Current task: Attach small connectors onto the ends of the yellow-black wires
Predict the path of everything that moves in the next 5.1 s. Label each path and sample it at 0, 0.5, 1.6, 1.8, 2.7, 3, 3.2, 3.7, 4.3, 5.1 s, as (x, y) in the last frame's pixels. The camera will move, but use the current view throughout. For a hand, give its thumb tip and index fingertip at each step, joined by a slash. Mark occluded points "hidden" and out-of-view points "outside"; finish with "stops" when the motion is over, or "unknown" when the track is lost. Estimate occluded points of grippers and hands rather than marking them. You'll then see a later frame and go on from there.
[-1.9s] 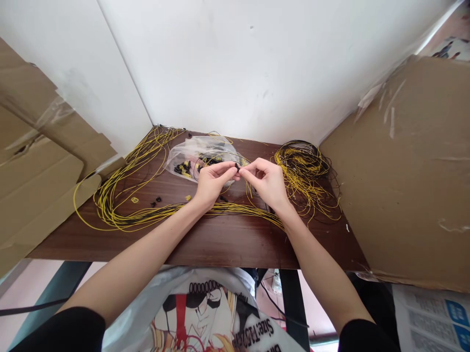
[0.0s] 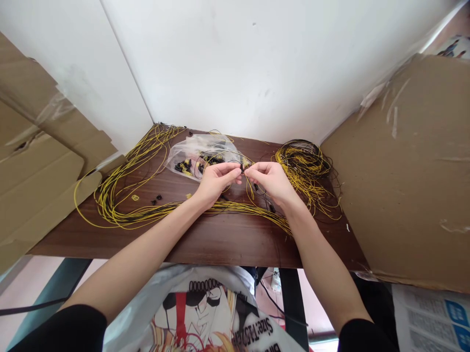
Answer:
right hand: (245, 172)/(250, 180) (246, 172)/(250, 179) (245, 170)/(247, 176) (244, 169)/(246, 174) (242, 171)/(241, 173) (242, 170)/(242, 174) (243, 170)/(243, 174) (240, 168)/(239, 172) stops

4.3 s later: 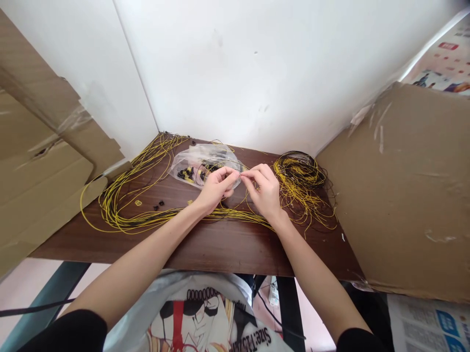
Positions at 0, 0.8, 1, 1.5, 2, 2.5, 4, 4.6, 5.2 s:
left hand: (241, 173)/(237, 178) (242, 176)/(237, 180) (242, 176)/(238, 179) (242, 173)/(238, 177) (243, 175)/(238, 180) (245, 179)/(240, 184) (242, 178)/(242, 172) (245, 182)/(244, 177) (245, 185)/(245, 180)
right hand: (244, 177)/(241, 178) (239, 179)/(239, 181) (241, 179)/(240, 181) (245, 176)/(244, 178) (242, 179)/(243, 182) (239, 183)/(241, 186) (246, 180)/(247, 183) stops

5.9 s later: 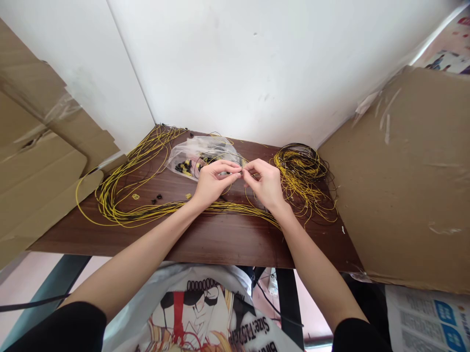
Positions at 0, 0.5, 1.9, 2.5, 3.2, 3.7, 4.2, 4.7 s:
left hand: (243, 176)/(242, 172) (242, 174)/(241, 169) (242, 175)/(241, 172) (239, 172)/(239, 167) (238, 171)/(238, 168) (235, 168)/(236, 164) (219, 158)/(218, 154) (227, 158)/(221, 158)
right hand: (243, 171)/(242, 176) (243, 166)/(244, 169) (241, 170)/(243, 172) (242, 169)/(242, 170) (240, 174)/(243, 171) (245, 170)/(245, 171) (247, 168)/(247, 171) (248, 164)/(249, 166)

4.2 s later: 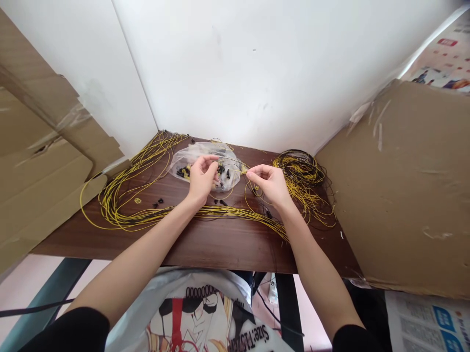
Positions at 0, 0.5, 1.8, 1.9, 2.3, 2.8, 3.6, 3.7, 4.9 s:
left hand: (220, 163)/(219, 160) (228, 163)/(223, 164) (239, 180)/(235, 182) (238, 179)/(235, 178) (238, 178)/(237, 180) (230, 175)/(232, 176) (235, 175)/(236, 176) stops
right hand: (247, 173)/(247, 176) (248, 170)/(249, 171) (238, 178)/(239, 179) (238, 179)/(239, 180) (239, 180)/(239, 182) (240, 175)/(243, 179) (242, 176)/(242, 179) (242, 176)/(242, 179) (240, 180)/(240, 183)

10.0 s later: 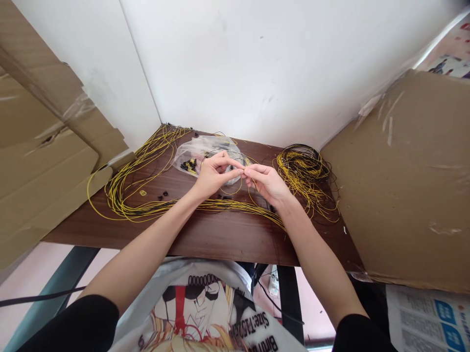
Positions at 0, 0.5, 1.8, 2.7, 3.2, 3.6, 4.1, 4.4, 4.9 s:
left hand: (244, 171)/(245, 168) (241, 169)/(242, 168) (243, 175)/(244, 177) (238, 168)/(237, 172) (229, 161)/(235, 151) (240, 167)/(241, 163) (240, 170)/(246, 166) stops

